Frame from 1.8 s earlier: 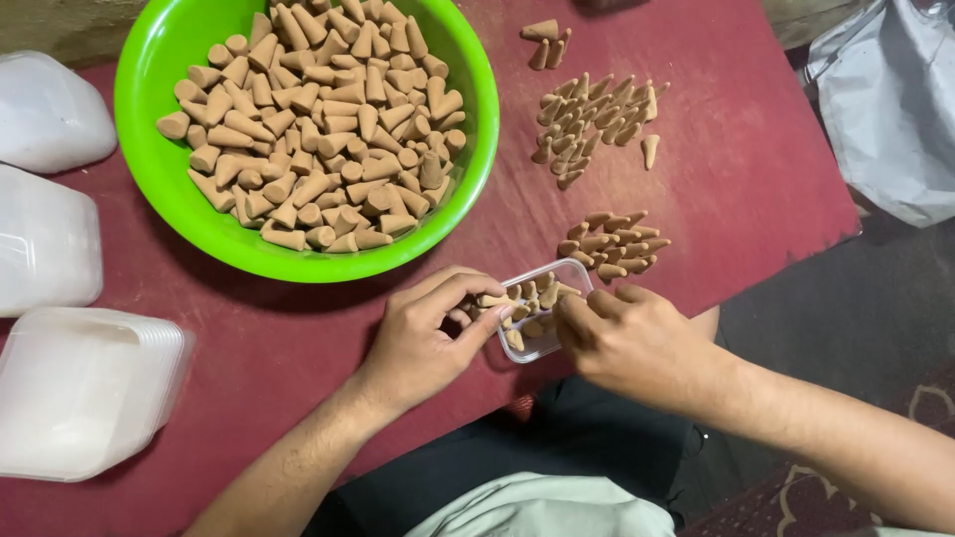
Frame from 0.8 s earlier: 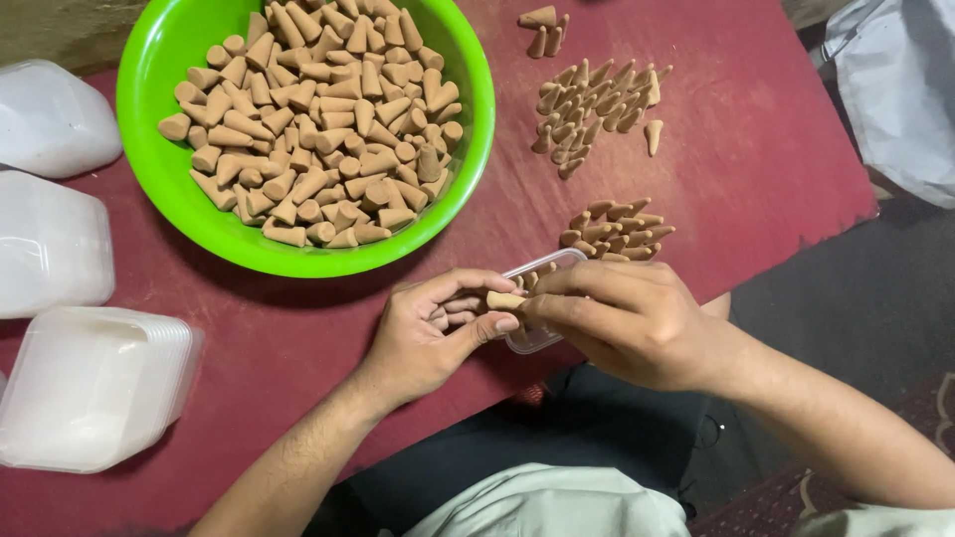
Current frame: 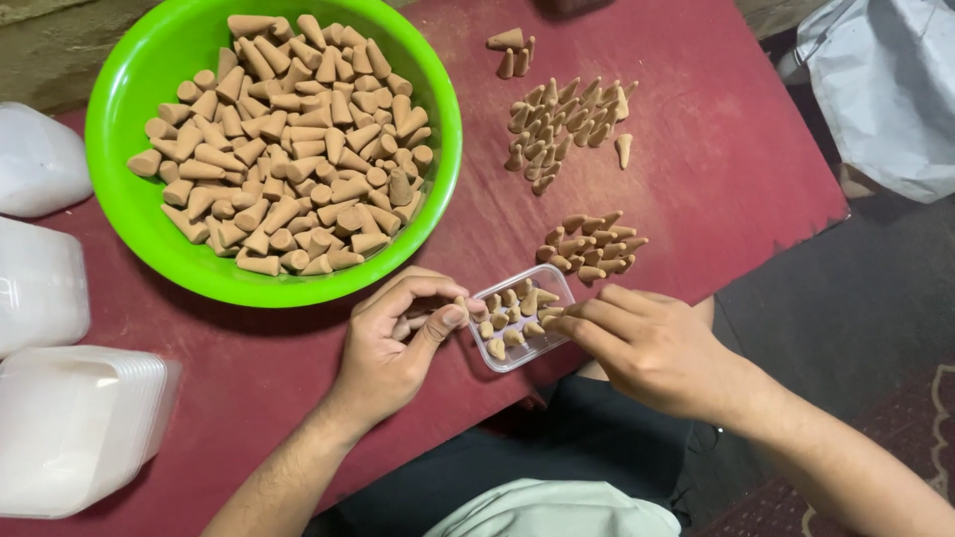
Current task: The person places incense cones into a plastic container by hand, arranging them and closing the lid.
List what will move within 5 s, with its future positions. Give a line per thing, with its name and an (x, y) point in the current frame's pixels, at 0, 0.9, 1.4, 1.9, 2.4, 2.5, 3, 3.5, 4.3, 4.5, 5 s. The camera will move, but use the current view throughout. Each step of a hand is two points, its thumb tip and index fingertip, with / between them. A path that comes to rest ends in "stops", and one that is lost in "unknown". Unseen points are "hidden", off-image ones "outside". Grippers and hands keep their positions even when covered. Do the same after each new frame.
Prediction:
tan incense cone: (473, 307) (492, 318) (514, 325) (531, 320) (578, 297) (585, 289) (610, 302) (570, 297) (553, 296) stops
left hand: (459, 303)/(466, 289) (487, 321)/(491, 311) (516, 332)/(524, 328) (530, 330)/(537, 321) (595, 317)/(602, 298) (592, 307)/(604, 291) (564, 303)/(561, 294) (556, 286)/(550, 283) (553, 290)/(552, 286) (545, 272)/(543, 255) (562, 200)/(568, 164)
right hand: (576, 323)/(557, 326) (595, 301)/(576, 308) (563, 325)/(554, 299) (568, 334)/(559, 314) (595, 311)/(596, 295) (605, 300)/(607, 285) (630, 314)/(644, 301) (592, 309)/(583, 310) (615, 306)/(570, 297) (647, 309)/(628, 293) (696, 214)/(688, 204)

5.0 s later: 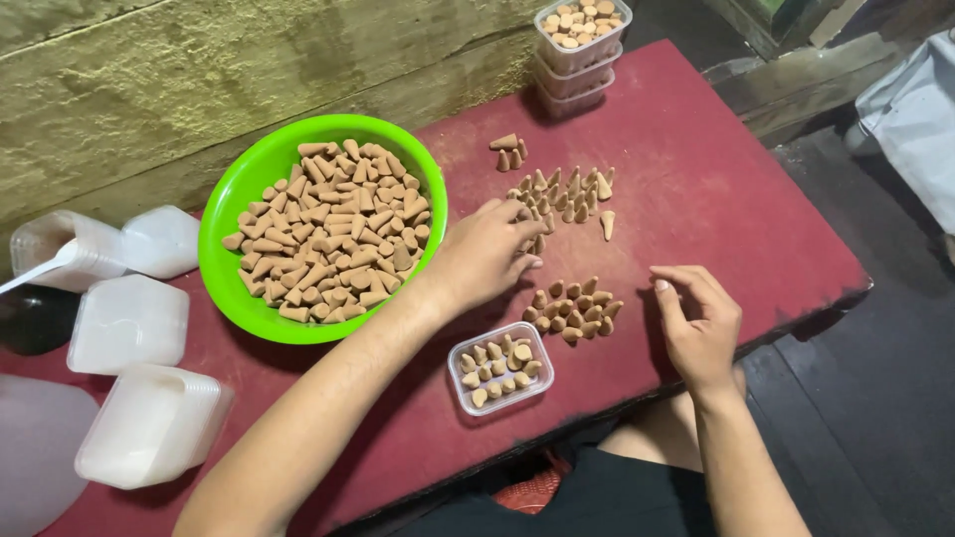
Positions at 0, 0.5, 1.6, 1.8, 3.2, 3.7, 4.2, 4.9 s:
tan incense cone: hidden hidden (505, 382) (500, 378) (530, 339) (517, 340) (520, 339) (529, 336)
tan incense cone: hidden hidden (506, 408) hidden (393, 369) stops
left hand: (536, 265)/(541, 235) (535, 256)/(533, 246) (491, 398)/(483, 396) (480, 401)/(472, 395) (398, 380)/(395, 368) stops
right hand: (661, 277)/(650, 268) (666, 279)/(655, 270) (507, 424)/(512, 372) (497, 413)/(494, 370) (502, 346)/(503, 342) (488, 349)/(484, 349) (497, 346)/(484, 342) (495, 348)/(489, 337)

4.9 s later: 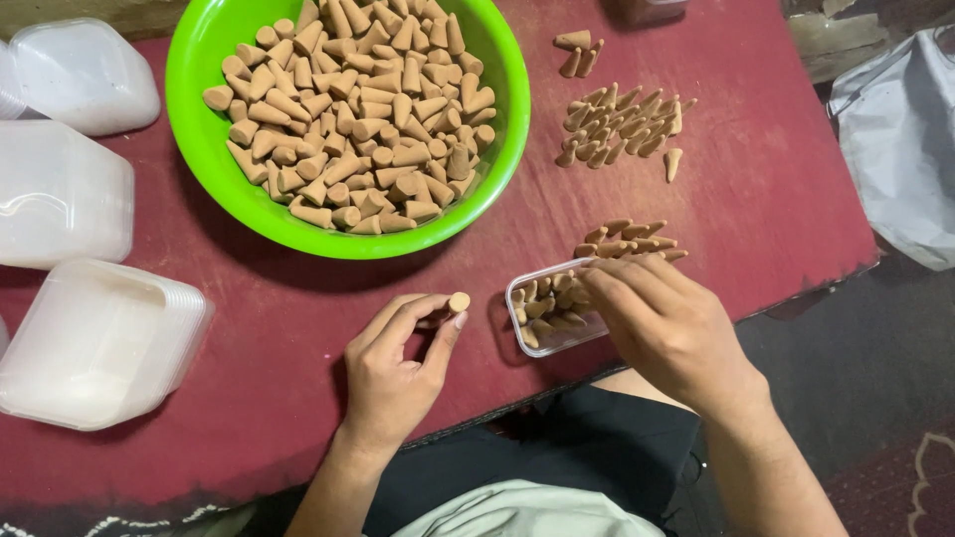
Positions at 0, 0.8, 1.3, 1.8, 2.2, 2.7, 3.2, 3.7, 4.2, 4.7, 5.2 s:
small clear plastic container: (561, 307) (561, 307) (561, 307) (577, 303) (583, 303) (576, 311) (581, 314) (570, 314) stops
tan incense cone: (579, 276) (579, 295) (579, 295) (589, 291) (590, 291) (591, 300) (598, 304) stops
tan incense cone: (458, 301) (442, 294) (509, 289) (561, 283) (577, 287) (555, 280) (555, 297) (538, 288) (519, 279) (493, 277) (500, 291)
left hand: (461, 316)/(453, 301) (446, 307)/(449, 277) (521, 313)/(551, 301) (580, 323)/(590, 278) (593, 308)/(600, 278) (583, 316)/(584, 293) (584, 328)/(589, 314) (505, 306)/(546, 283) (535, 287)/(551, 271) (508, 281)/(515, 267) (517, 296)/(516, 285)
right hand: (591, 292)/(587, 279) (655, 290)/(631, 281) (648, 313)/(610, 295) (671, 309)/(629, 286) (668, 311)/(633, 290) (654, 314)/(622, 300) (646, 316)/(621, 305) (676, 310)/(666, 303) (607, 305)/(593, 306) (574, 296)/(564, 294) (560, 294)/(541, 291)

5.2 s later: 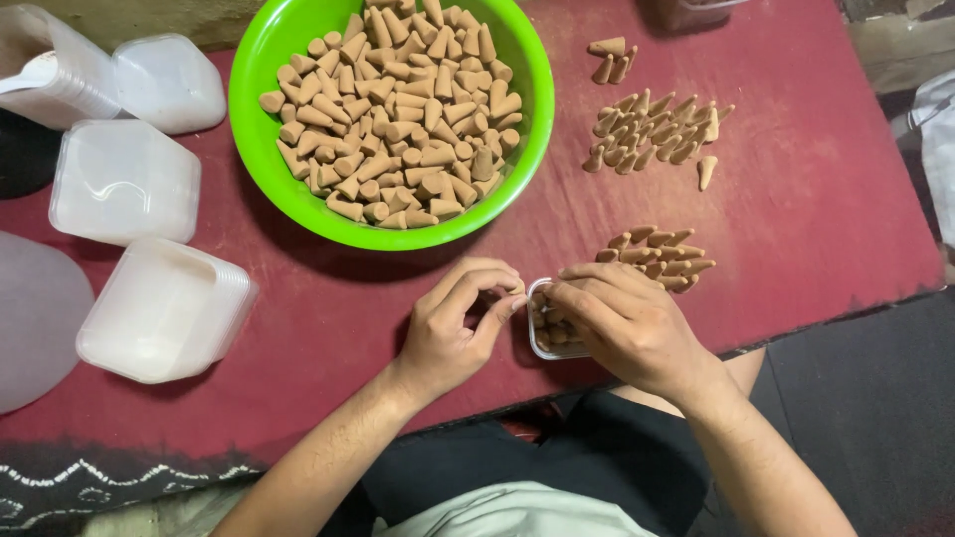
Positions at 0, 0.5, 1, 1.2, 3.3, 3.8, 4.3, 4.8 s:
tan incense cone: (512, 289) (559, 292) (561, 292) (561, 293) (556, 287) (556, 287) (556, 287) hidden
tan incense cone: hidden hidden hidden hidden (733, 125) (720, 146) (715, 153) (770, 144)
left hand: (525, 294)/(524, 283) (552, 314)/(550, 311) (552, 315)/(557, 308) (557, 316)/(561, 309) unknown
right hand: (568, 295)/(549, 291) (675, 313)/(675, 304) (690, 336)/(694, 330) (692, 327)/(691, 326) (706, 156)/(736, 82) (718, 161)/(719, 144) (717, 163)/(724, 151) (743, 153)/(766, 134)

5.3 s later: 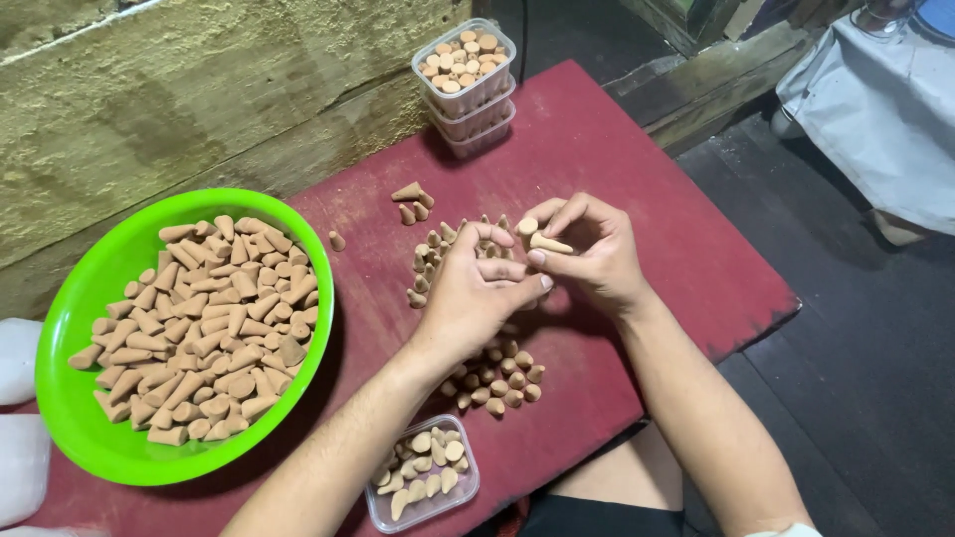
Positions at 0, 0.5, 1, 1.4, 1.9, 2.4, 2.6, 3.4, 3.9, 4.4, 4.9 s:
small clear plastic container: (422, 474) (422, 474) (422, 474) (422, 474) (422, 474) (422, 474) (422, 474) (396, 470) stops
tan incense cone: (499, 298) (449, 323) (408, 449) (408, 448) (401, 450) (402, 457) (398, 460) (382, 471) stops
tan incense cone: (551, 243) (549, 232) (534, 217) (553, 239) (556, 239) (558, 236) (536, 274) (412, 483) (406, 487) (400, 487) hidden
tan incense cone: (527, 227) (529, 219) (524, 218) (522, 222) (525, 222) (526, 218) (529, 222) (502, 365) (476, 498) (449, 486) (422, 473)
left hand: (546, 281)/(511, 243) (451, 345)/(450, 308) (387, 478)/(381, 454) (389, 478)/(380, 463) (386, 480)/(374, 479) (383, 478)/(366, 473) (384, 458)/(371, 445) (366, 468)/(368, 445) (367, 465)/(370, 444) (367, 471)/(370, 448) (354, 452)/(361, 432)
right hand: (527, 257)/(550, 235) (530, 239)/(550, 224) (524, 231)/(536, 200) (516, 237)/(520, 212) (518, 238)/(521, 213) (521, 232)/(524, 209) (527, 222)/(535, 204) (441, 480)/(431, 488) (435, 498)/(441, 494) (455, 472)/(428, 475) (405, 488)/(420, 476)

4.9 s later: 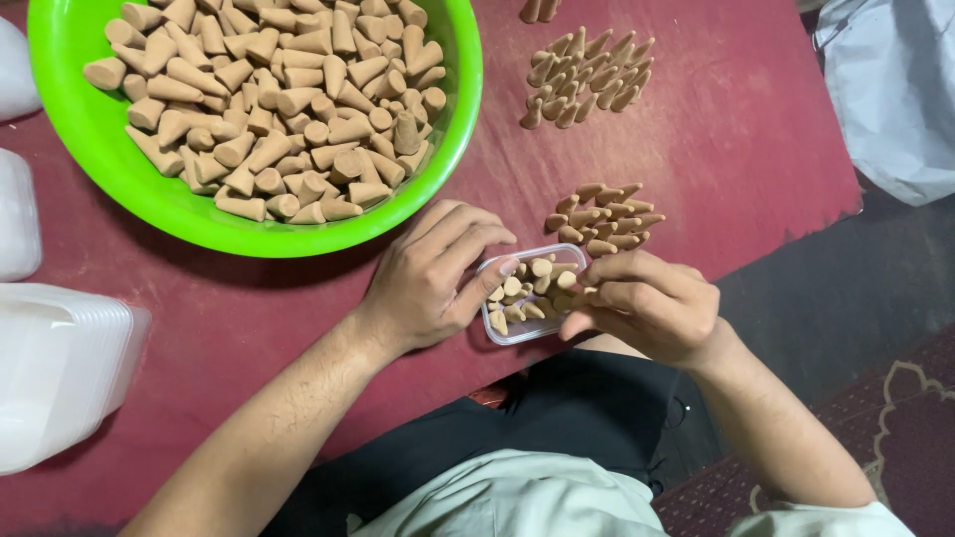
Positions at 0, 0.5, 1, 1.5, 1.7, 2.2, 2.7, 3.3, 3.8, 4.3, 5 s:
tan incense cone: (586, 292) (574, 296) (572, 302) (553, 304) (547, 304) (548, 305) (551, 313) (563, 313) stops
left hand: (516, 261)/(514, 243) (517, 256)/(513, 238) (518, 257)/(516, 240) (517, 257)/(515, 240) (517, 257)/(515, 240) (519, 259)/(516, 241) (522, 261)/(521, 241) (525, 255)/(520, 238) (523, 256)/(521, 236) (549, 309)/(559, 264) (553, 329)/(555, 266)
right hand: (560, 305)/(586, 295) (586, 300)/(585, 314) (582, 298)/(582, 315) (572, 306)/(569, 319) (577, 313)/(565, 326) (582, 327)/(562, 330) (602, 341)/(566, 337) (584, 341)/(565, 325) (599, 341)/(570, 336) (584, 337)/(585, 285) (564, 273)/(570, 265)

